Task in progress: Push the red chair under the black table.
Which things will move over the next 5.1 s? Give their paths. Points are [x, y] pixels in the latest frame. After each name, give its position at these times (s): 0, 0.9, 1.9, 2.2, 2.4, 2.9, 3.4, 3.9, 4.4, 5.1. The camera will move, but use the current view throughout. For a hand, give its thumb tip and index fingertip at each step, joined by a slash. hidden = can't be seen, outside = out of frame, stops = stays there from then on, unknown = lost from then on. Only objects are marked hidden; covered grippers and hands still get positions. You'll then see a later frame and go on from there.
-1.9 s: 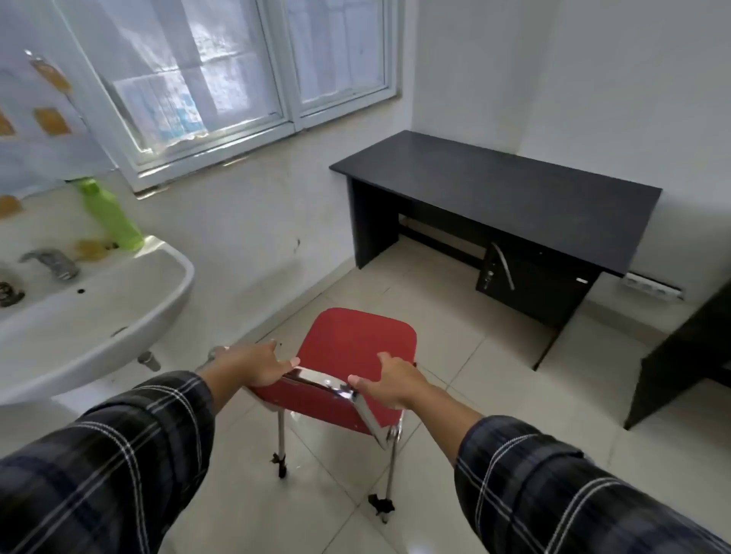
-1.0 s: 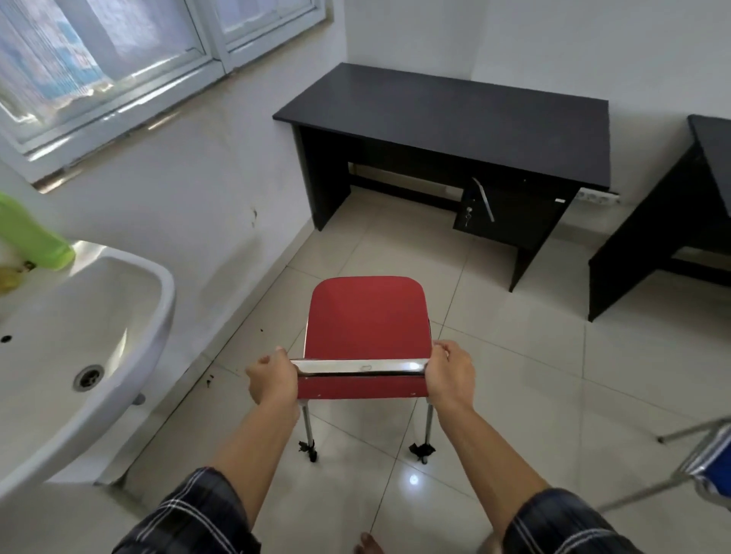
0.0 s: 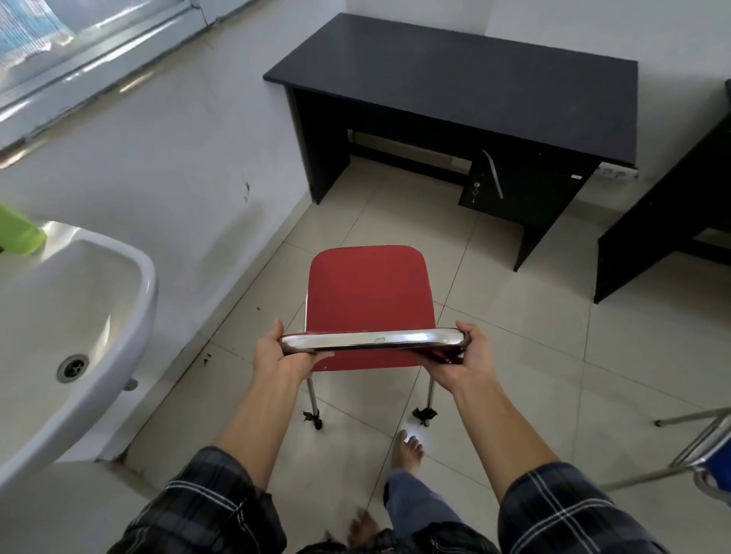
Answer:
red chair with chrome frame: [370, 313] [370, 258] [366, 210] [365, 196] [365, 193] [364, 188] [361, 174] [352, 168] [347, 161] [335, 154]
left hand: [290, 320]/[304, 331] [305, 227]/[316, 243] [305, 153]/[318, 168] [312, 130]/[325, 139] [312, 124]/[326, 144] [315, 119]/[326, 137] [307, 97]/[317, 113] [293, 82]/[298, 96] [292, 68]/[295, 76] [292, 50]/[291, 55]
right hand: [444, 322]/[436, 323] [434, 224]/[429, 230] [411, 156]/[406, 166] [411, 138]/[406, 149] [410, 132]/[406, 141] [406, 126]/[404, 134] [392, 111]/[391, 122] [370, 98]/[370, 103] [362, 87]/[364, 92] [355, 75]/[354, 77]

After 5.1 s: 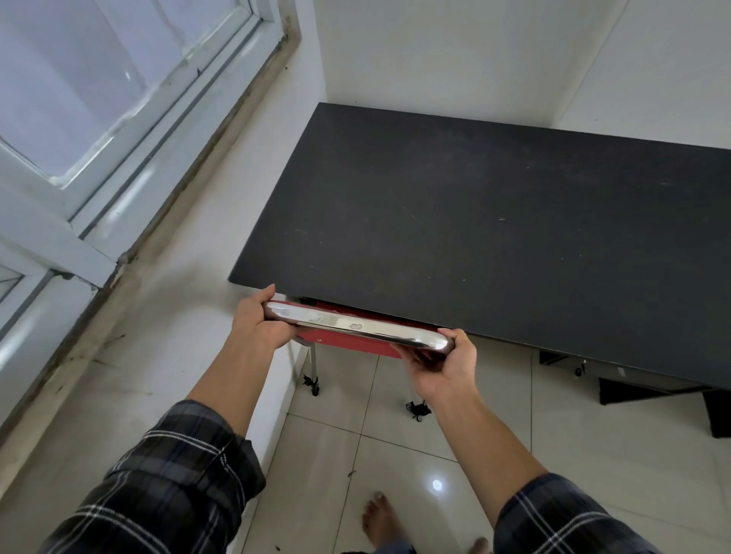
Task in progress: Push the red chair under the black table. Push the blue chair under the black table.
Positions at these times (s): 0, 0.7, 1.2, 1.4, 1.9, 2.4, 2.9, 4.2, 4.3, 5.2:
red chair with chrome frame: [356, 332] [347, 327] [328, 306] stops
left hand: [291, 289]/[289, 295] [263, 263]/[284, 280] [403, 342]/[379, 356] [524, 409]/[481, 383] outside outside unknown
right hand: [428, 330]/[423, 327] [416, 324]/[413, 325] [480, 371]/[488, 376] [569, 459]/[597, 434] outside outside unknown

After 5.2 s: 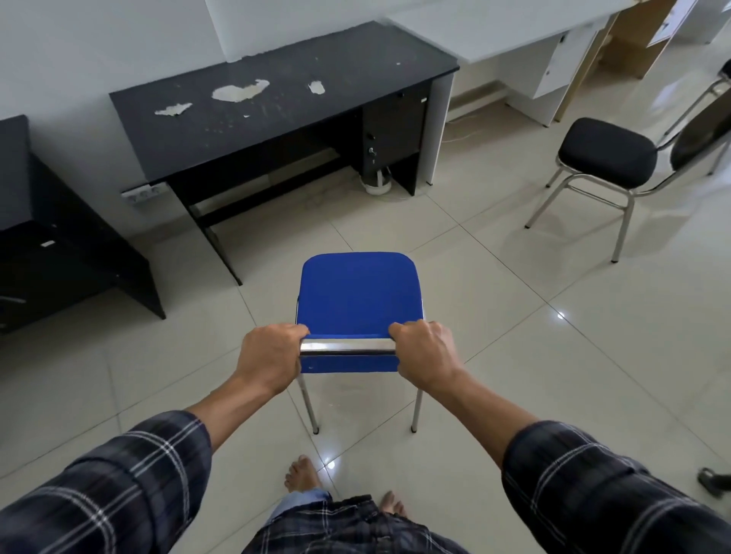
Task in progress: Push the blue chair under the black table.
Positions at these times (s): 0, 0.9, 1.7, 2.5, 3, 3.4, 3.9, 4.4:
blue chair with chrome frame: [359, 318] [343, 257] [305, 227] [278, 197] [263, 190] [257, 188] [257, 184] [253, 182]
left hand: [283, 358]/[298, 354] [294, 244]/[292, 244] [262, 214]/[262, 209] [247, 173]/[242, 171] [220, 156]/[217, 152] [209, 147]/[207, 144] [211, 144]/[206, 138] [215, 143]/[198, 129]
right hand: [413, 347]/[403, 346] [382, 242]/[380, 239] [342, 195]/[338, 193] [310, 155]/[308, 151] [294, 145]/[286, 135] [272, 128]/[270, 124] [271, 124]/[267, 118] [267, 124]/[265, 118]

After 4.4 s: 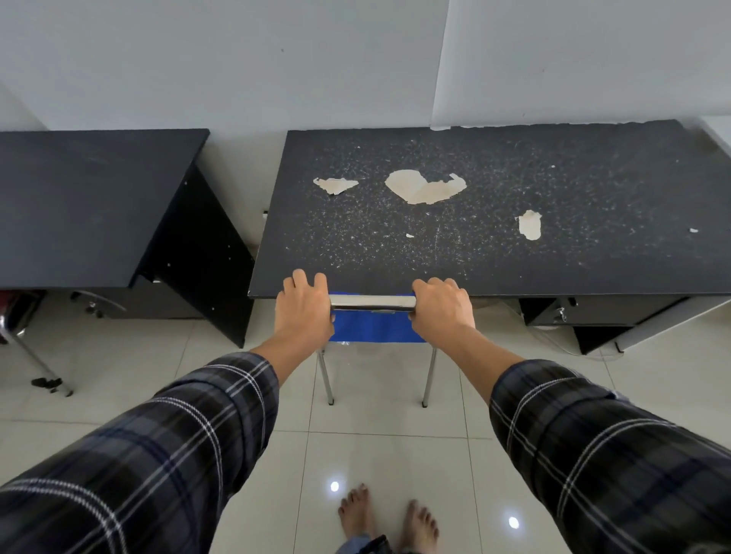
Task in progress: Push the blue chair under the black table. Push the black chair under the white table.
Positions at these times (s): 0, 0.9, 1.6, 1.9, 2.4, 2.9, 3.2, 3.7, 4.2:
blue chair with chrome frame: [372, 322] [381, 309] stops
left hand: [332, 317]/[318, 292] [346, 403]/[335, 338] outside outside outside unknown
right hand: [419, 311]/[422, 300] [392, 397]/[434, 345] outside outside unknown

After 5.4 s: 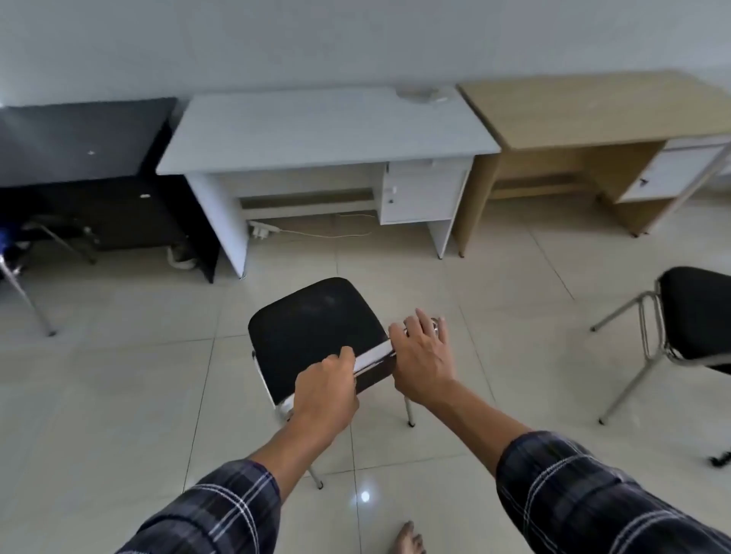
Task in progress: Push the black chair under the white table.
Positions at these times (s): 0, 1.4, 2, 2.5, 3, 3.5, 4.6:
black chair with chrome frame: [326, 348] [335, 341] [309, 303] [283, 266] [274, 224] [270, 186] [247, 152]
left hand: [353, 382]/[347, 368] [329, 368]/[319, 360] [279, 314]/[273, 307] [245, 270]/[243, 266] [243, 222]/[239, 219] [241, 180]/[237, 179] [225, 154]/[220, 152]
right hand: [400, 365]/[394, 335] [399, 337]/[397, 334] [351, 296]/[348, 292] [316, 263]/[314, 258] [299, 217]/[299, 214] [293, 180]/[293, 177] [275, 151]/[272, 146]

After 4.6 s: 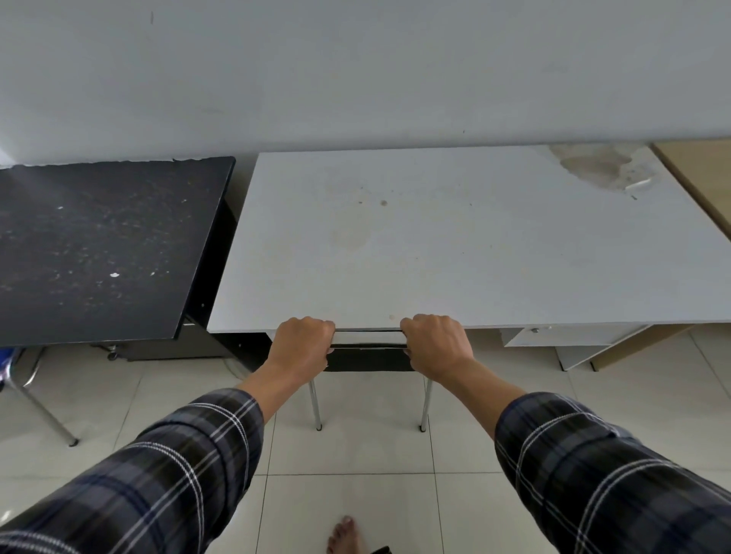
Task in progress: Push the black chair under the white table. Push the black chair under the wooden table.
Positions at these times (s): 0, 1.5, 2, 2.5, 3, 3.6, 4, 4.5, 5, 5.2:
black chair with chrome frame: [369, 354] [414, 546] hidden hidden hidden hidden hidden hidden hidden hidden
left hand: [327, 346]/[319, 345] outside outside unknown
right hand: [415, 344]/[411, 338] outside unknown

